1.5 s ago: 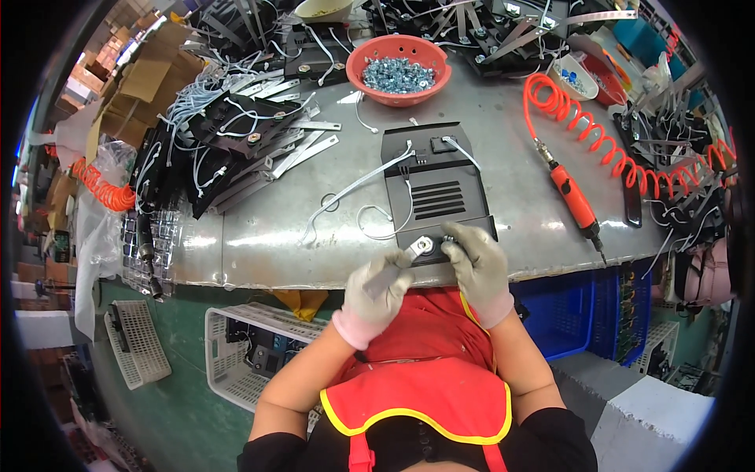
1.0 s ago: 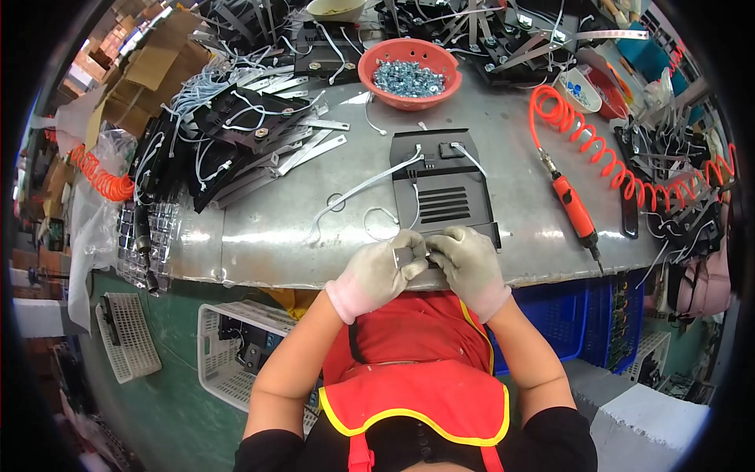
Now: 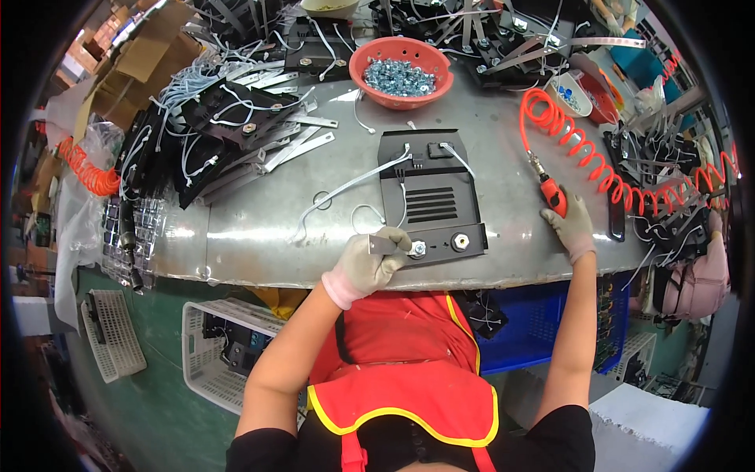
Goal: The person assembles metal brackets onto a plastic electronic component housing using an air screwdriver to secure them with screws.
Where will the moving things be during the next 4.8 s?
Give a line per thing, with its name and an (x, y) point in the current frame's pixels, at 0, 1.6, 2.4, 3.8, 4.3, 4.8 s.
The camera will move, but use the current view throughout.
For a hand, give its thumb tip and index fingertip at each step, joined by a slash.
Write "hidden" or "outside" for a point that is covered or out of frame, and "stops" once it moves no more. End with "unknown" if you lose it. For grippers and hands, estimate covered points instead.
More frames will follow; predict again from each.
red air screwdriver: (557, 203) (498, 275) (570, 229) (550, 216) stops
long metal bracket: (387, 247) (390, 252) (389, 250) (406, 287) stops
long metal bracket: hidden hidden hidden (220, 117) (236, 189) (285, 225)
left hand: (409, 258)/(400, 255) (409, 270)/(405, 253) (400, 256)/(400, 232) (162, 80)/(154, 73) (269, 197)/(288, 187) (311, 231)/(329, 225)
right hand: (549, 214)/(570, 188) (448, 285)/(479, 240) (536, 218)/(560, 180) (371, 183)/(369, 140) (362, 106)/(357, 98) (385, 92)/(387, 83)

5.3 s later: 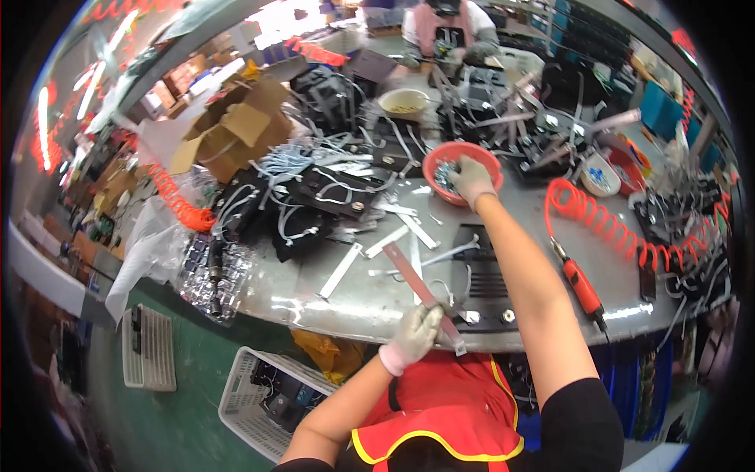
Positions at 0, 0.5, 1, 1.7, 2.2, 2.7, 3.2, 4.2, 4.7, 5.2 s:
red air screwdriver: (583, 289) (583, 289) (583, 289) (583, 289) (583, 289) (583, 289) (583, 289) (583, 289) (585, 279) (579, 318)
long metal bracket: (422, 295) (446, 246) (550, 263) (565, 284) (566, 285) (562, 286) (559, 283) (558, 285) (561, 290) (563, 289)
small silver screw: hidden (541, 250) (515, 315) hidden hidden hidden hidden (505, 315) stops
left hand: (434, 308)/(446, 309) (461, 257)/(469, 264) (534, 289)/(534, 290) (542, 301)/(549, 298) (541, 305)/(547, 303) (537, 305)/(545, 305) (537, 304)/(544, 306) (534, 305)/(539, 308) (534, 308)/(536, 319) (533, 310)/(535, 318)
right hand: (450, 174)/(456, 166) (544, 249)/(541, 241) (515, 324)/(518, 313) (513, 319)/(515, 315) (508, 321)/(514, 320) (507, 319)/(516, 322) (505, 322)/(521, 324) (523, 321)/(532, 323) (573, 295)/(582, 280) (569, 322)/(598, 288)

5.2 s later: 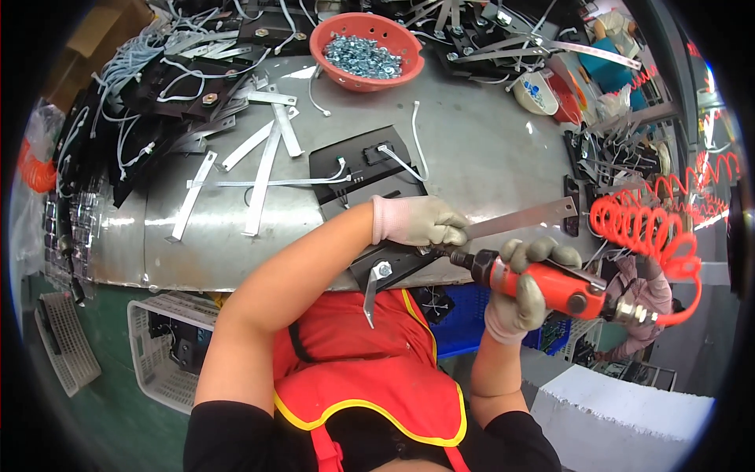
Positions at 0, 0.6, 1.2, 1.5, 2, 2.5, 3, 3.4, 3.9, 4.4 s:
black vented housing with wires: (373, 196) (373, 196) (373, 196) (373, 196) (373, 196) (375, 205) (376, 210) (507, 359) (481, 323) (444, 307)
red air screwdriver: (543, 286) (514, 271) (518, 271) (518, 271) (553, 205) (510, 211) stops
long metal bracket: (372, 294) (372, 294) (372, 294) (372, 294) (372, 294) (365, 296) (360, 290) (464, 359) (483, 296) hidden
long metal bracket: (501, 223) (509, 223) (510, 225) (510, 226) (493, 227) (490, 230) (472, 217) (568, 388) (487, 334) hidden
small silver screw: (382, 269) (382, 269) (382, 269) (382, 269) (382, 269) (381, 270) (378, 273) (461, 400) hidden hidden
small silver screw: (425, 249) (425, 249) (425, 249) (425, 249) (425, 249) (423, 247) (423, 254) (505, 411) hidden hidden
left hand: (460, 243)/(460, 251) (459, 241)/(469, 240) (452, 238)/(471, 236) (451, 239)/(467, 239) (458, 190)/(467, 193) (371, 291)/(377, 263) (369, 296)/(372, 268) (426, 420)/(450, 382) (423, 295)/(439, 276) (426, 282)/(446, 261)
right hand: (527, 287)/(566, 248) (472, 262)/(512, 228) (481, 260)/(516, 233) (478, 263)/(517, 231) (534, 214)/(549, 195) (432, 255)/(435, 224) (446, 253)/(443, 234) (564, 400)/(558, 388) (499, 326)/(495, 327) (427, 301)/(427, 300)

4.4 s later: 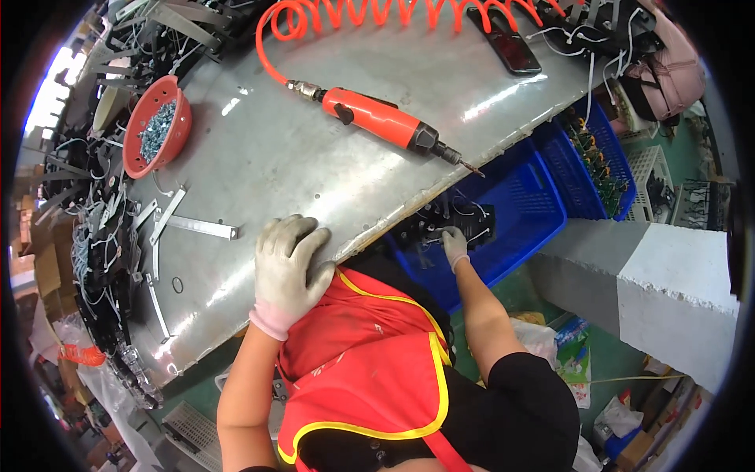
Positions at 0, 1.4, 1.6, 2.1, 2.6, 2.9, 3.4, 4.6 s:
black vented housing with wires: (105, 268) (105, 268) (105, 267) (56, 289) (180, 285) (238, 220) (234, 213) (234, 213)
long metal bracket: (157, 307) (157, 307) (157, 307) (157, 307) (157, 307) (157, 307) (172, 318) (185, 345)
left hand: (322, 268)/(319, 237) (135, 285)/(115, 275) (127, 267)/(119, 254) (74, 326)/(58, 327) (227, 326)/(222, 338) (238, 295)/(231, 283) (180, 344)/(172, 340) (194, 339)/(203, 326)
right hand: (441, 230)/(442, 227) (411, 230)/(410, 226) (389, 240)/(398, 240) (277, 251)/(259, 237) (296, 240)/(276, 202) (312, 209)/(301, 186) (293, 206)/(287, 164) (144, 133)/(138, 127)

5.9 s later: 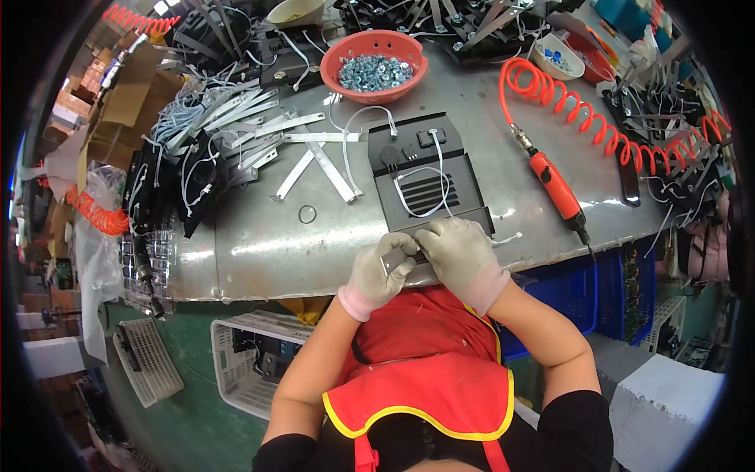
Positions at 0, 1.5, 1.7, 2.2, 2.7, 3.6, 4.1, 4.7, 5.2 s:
black air wrench: (143, 262) (143, 262) (143, 262) (135, 264) (155, 300) (520, 274) (466, 227) (457, 229) (451, 222)
long metal bracket: (395, 258) (241, 181) hidden hidden hidden hidden hidden hidden hidden
left hand: (416, 261)/(408, 244) (263, 169)/(261, 166) (185, 206)/(185, 201) (143, 263)/(144, 264) (193, 320)/(162, 283) (492, 302)/(512, 245) (421, 263)/(420, 209) unknown
right hand: (429, 247)/(427, 243) (456, 190)/(443, 173) (473, 170)/(460, 152) (435, 202)/(425, 172) (301, 361)/(267, 257) (448, 288)/(455, 240) (425, 233)/(429, 192) (429, 231)/(428, 200) (429, 224)/(424, 190)

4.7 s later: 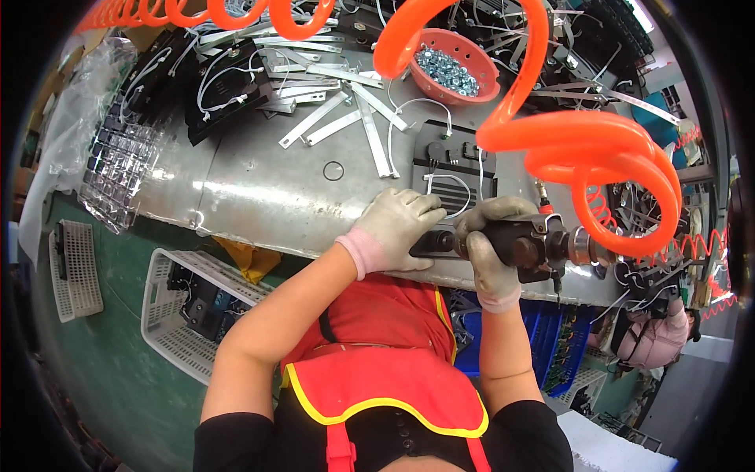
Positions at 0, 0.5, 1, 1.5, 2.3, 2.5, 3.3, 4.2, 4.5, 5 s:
black air wrench: (505, 243) (502, 236) (555, 249) (553, 254) (549, 252) (573, 225) (115, 230) (153, 146) (147, 157) (147, 157)
long metal bracket: (372, 137) (372, 137) (372, 137) (372, 137) (372, 137) (372, 137) (372, 137) (372, 137) (372, 137) (324, 179)
right hand: (467, 235)/(483, 209) (467, 229)/(483, 199) (530, 234)/(553, 205) (517, 247)/(543, 218) (511, 239)/(536, 211) (543, 215)/(562, 181) (336, 241)/(322, 202) (402, 139)/(402, 133) (402, 141)/(400, 137) (330, 238)/(321, 234)

